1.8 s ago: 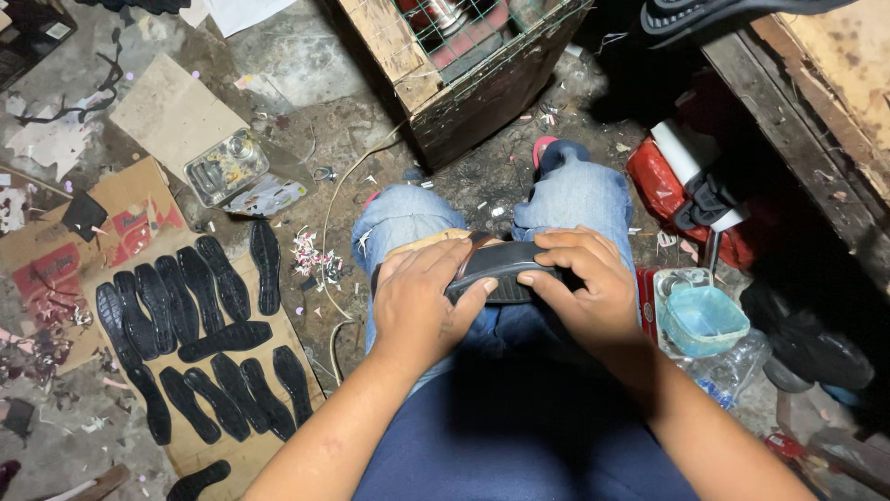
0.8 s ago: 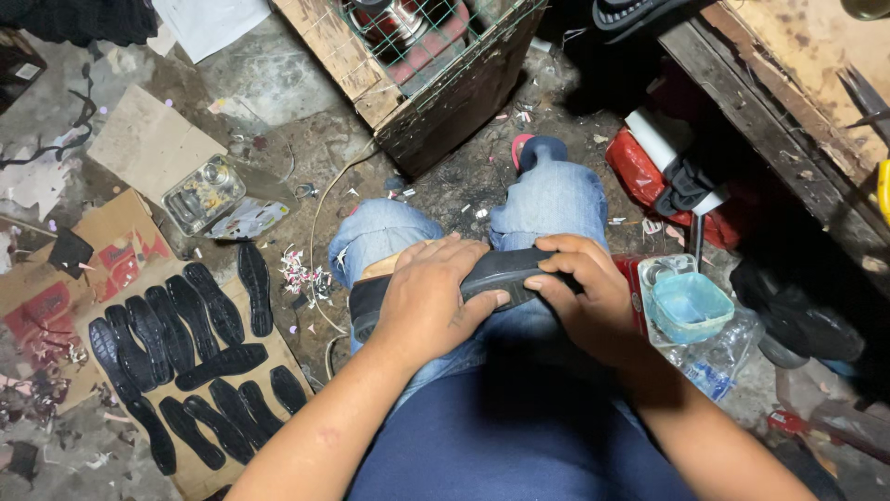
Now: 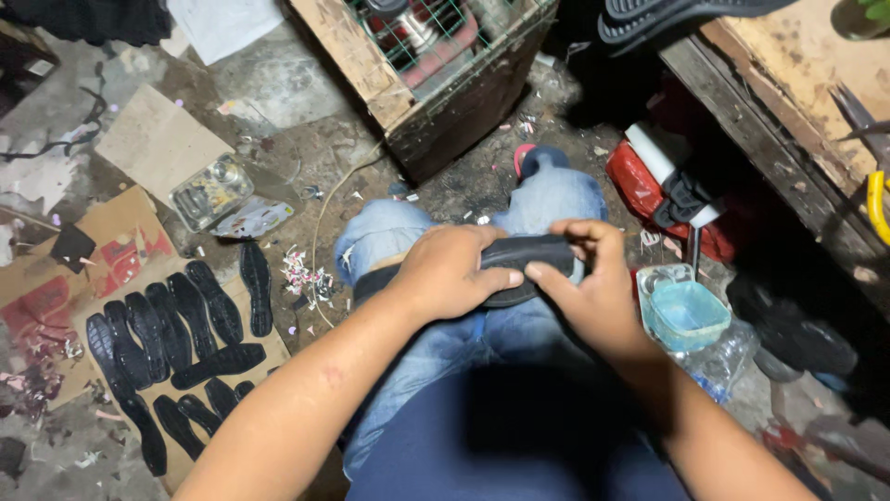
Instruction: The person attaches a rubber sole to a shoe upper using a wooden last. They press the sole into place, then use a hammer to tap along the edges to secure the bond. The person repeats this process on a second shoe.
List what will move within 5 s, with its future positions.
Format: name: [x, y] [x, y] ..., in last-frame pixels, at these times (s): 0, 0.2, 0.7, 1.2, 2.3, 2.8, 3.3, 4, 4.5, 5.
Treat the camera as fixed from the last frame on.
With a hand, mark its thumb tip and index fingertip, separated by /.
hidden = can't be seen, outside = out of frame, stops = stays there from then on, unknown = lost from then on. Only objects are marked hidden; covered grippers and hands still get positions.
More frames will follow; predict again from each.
black strap shoe with rubber sole on a wooden last: [470, 271] [455, 203] [432, 289] [438, 286] [443, 285] [448, 284] [442, 285] [438, 279] stops
left hand: [513, 279]/[500, 245] [453, 192]/[445, 161] [375, 311]/[339, 277] [451, 317]/[443, 295] [483, 313]/[484, 285] [502, 307]/[482, 291] [504, 303]/[485, 287] [453, 303]/[450, 270] [465, 291]/[451, 274] [470, 290]/[457, 267]
right hand: [533, 272]/[574, 229] [507, 322]/[544, 232] [508, 321]/[513, 254] [511, 310]/[520, 277] [517, 302]/[532, 259] [521, 304]/[541, 281] [522, 299]/[543, 257] [504, 296]/[503, 262] [480, 285]/[487, 270] [490, 294]/[499, 249]

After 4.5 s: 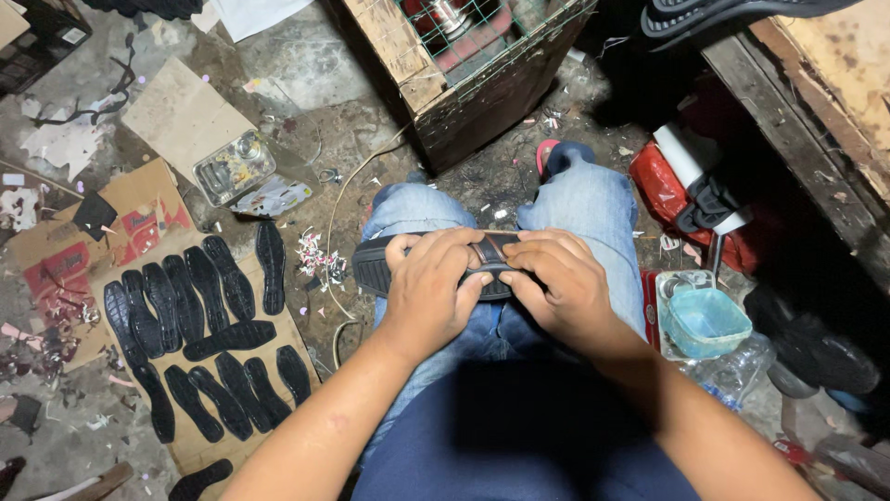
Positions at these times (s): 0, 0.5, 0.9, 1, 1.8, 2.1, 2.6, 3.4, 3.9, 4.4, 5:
black strap shoe with rubber sole on a wooden last: [466, 266] [458, 266] [462, 268] [462, 269] [463, 270] [458, 270] [446, 269] [450, 268] [448, 268] [453, 271] [456, 270]
left hand: [488, 280]/[475, 262] [492, 280]/[482, 256] [490, 281]/[489, 247] [491, 285]/[490, 251] [484, 288]/[480, 248] [444, 289]/[436, 257] [423, 290]/[403, 243] [424, 290]/[420, 255] [432, 271]/[424, 263] [437, 275]/[431, 255] [439, 278]/[430, 262]
right hand: [502, 276]/[511, 260] [512, 286]/[525, 241] [523, 290]/[532, 264] [524, 289]/[541, 251] [526, 284]/[534, 255] [484, 297]/[486, 267] [464, 298]/[465, 261] [470, 289]/[473, 258] [460, 276]/[470, 263] [461, 280]/[474, 260] [464, 276]/[474, 235]

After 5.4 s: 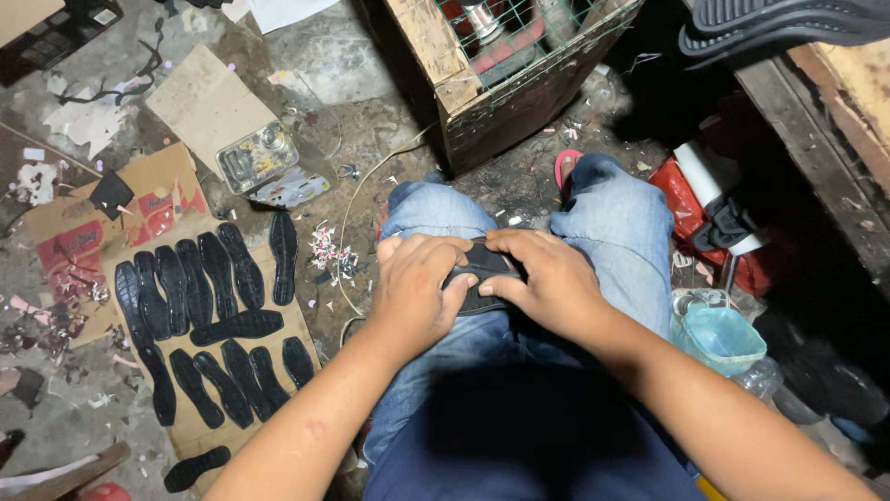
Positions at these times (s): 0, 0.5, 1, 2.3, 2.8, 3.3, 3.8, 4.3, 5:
black strap shoe with rubber sole on a wooden last: [487, 274] [479, 272] [478, 278] [591, 261] [660, 212] [572, 256] [557, 246] [539, 239] [534, 243]
left hand: [471, 283]/[464, 261] [450, 294]/[436, 246] [448, 286]/[433, 266] [612, 312]/[607, 200] [674, 256]/[678, 149] [607, 296]/[633, 211] [582, 293]/[609, 188] [544, 279]/[565, 173] [553, 269]/[559, 189]
right hand: [483, 293]/[493, 251] [480, 298]/[481, 253] [460, 290]/[474, 264] [616, 286]/[632, 227] [710, 202]/[750, 145] [632, 269]/[663, 209] [625, 250]/[650, 189] [607, 205]/[623, 150] [606, 211]/[622, 160]

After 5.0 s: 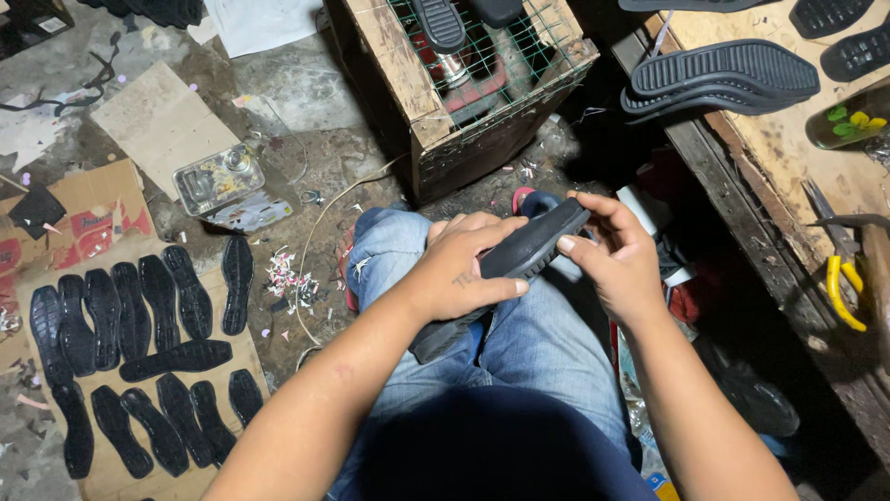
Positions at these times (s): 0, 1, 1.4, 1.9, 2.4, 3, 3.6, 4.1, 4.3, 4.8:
black strap shoe with rubber sole on a wooden last: [501, 271] [497, 266] [496, 274] [495, 266] [496, 283] [497, 289] [503, 302] [522, 297] [552, 290] [581, 287]
left hand: [520, 295]/[524, 223] [533, 294]/[536, 206] [528, 297]/[534, 213] [532, 298]/[528, 207] [533, 302]/[544, 239] [533, 317]/[538, 244] [541, 324]/[542, 259] [523, 323]/[522, 265] [537, 333]/[546, 267] [583, 328]/[583, 267]
right hand: [564, 244]/[577, 200] [556, 256]/[565, 215] [551, 254]/[570, 231] [531, 277]/[532, 227] [537, 293]/[566, 261] [550, 295]/[562, 272] [555, 300]/[591, 263] [528, 333]/[544, 248] [563, 339]/[570, 247] [601, 319]/[622, 294]

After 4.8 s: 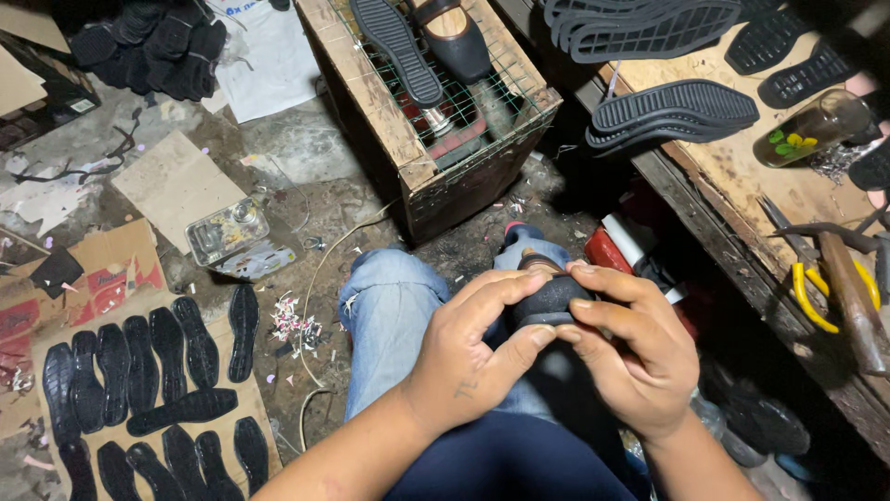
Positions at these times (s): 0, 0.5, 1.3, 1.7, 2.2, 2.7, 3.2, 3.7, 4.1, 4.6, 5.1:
black strap shoe with rubber sole on a wooden last: [542, 299] [496, 305] [479, 312] [467, 315] [482, 318] [445, 314] [450, 315] [442, 313] [443, 312] [444, 310] [449, 305]
left hand: [545, 334]/[539, 280] [466, 339]/[476, 279] [481, 339]/[473, 294] [454, 331]/[447, 297] [442, 335]/[431, 311] [373, 325]/[375, 298] [394, 332]/[394, 304] [400, 337]/[402, 294] [413, 319]/[407, 298] [410, 320]/[400, 296] [408, 308]/[394, 285]
right hand: [566, 328]/[579, 303] [512, 339]/[524, 309] [487, 346]/[499, 330] [475, 341]/[483, 304] [453, 340]/[471, 313] [409, 335]/[413, 303] [402, 340]/[415, 309] [430, 337]/[432, 313] [424, 331]/[435, 294] [470, 326]/[480, 286] [482, 324]/[490, 273]

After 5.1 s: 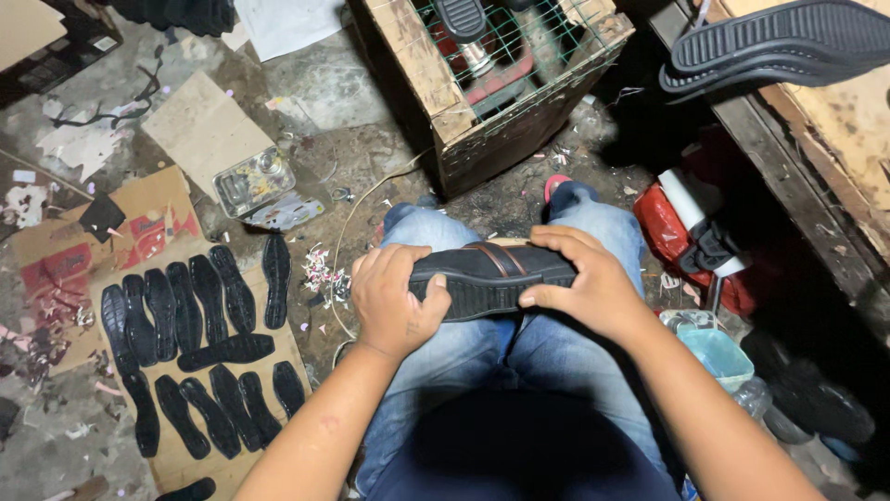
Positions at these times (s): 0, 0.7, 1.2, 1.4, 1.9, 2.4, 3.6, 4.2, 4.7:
black strap shoe with rubber sole on a wooden last: [487, 278] [475, 271] [554, 265] [526, 268] [525, 255] stops
wooden-handled cobbler's hammer: hidden hidden outside outside [700, 281] [655, 271] outside [639, 320] [826, 333]
left hand: [441, 281]/[426, 255] [490, 333]/[495, 339] [505, 316]/[514, 234] [487, 305]/[512, 228] [490, 284]/[486, 243] [488, 284]/[486, 241] [526, 292]/[589, 211] [530, 289]/[589, 208] [463, 247]/[452, 229]
right hand: [523, 300]/[535, 243] [527, 294]/[539, 259] [883, 275]/outside outside [698, 346]/[683, 328] [647, 337]/[654, 309] [795, 352]/[780, 327] [635, 362]/[662, 352] [672, 342]/[677, 332]

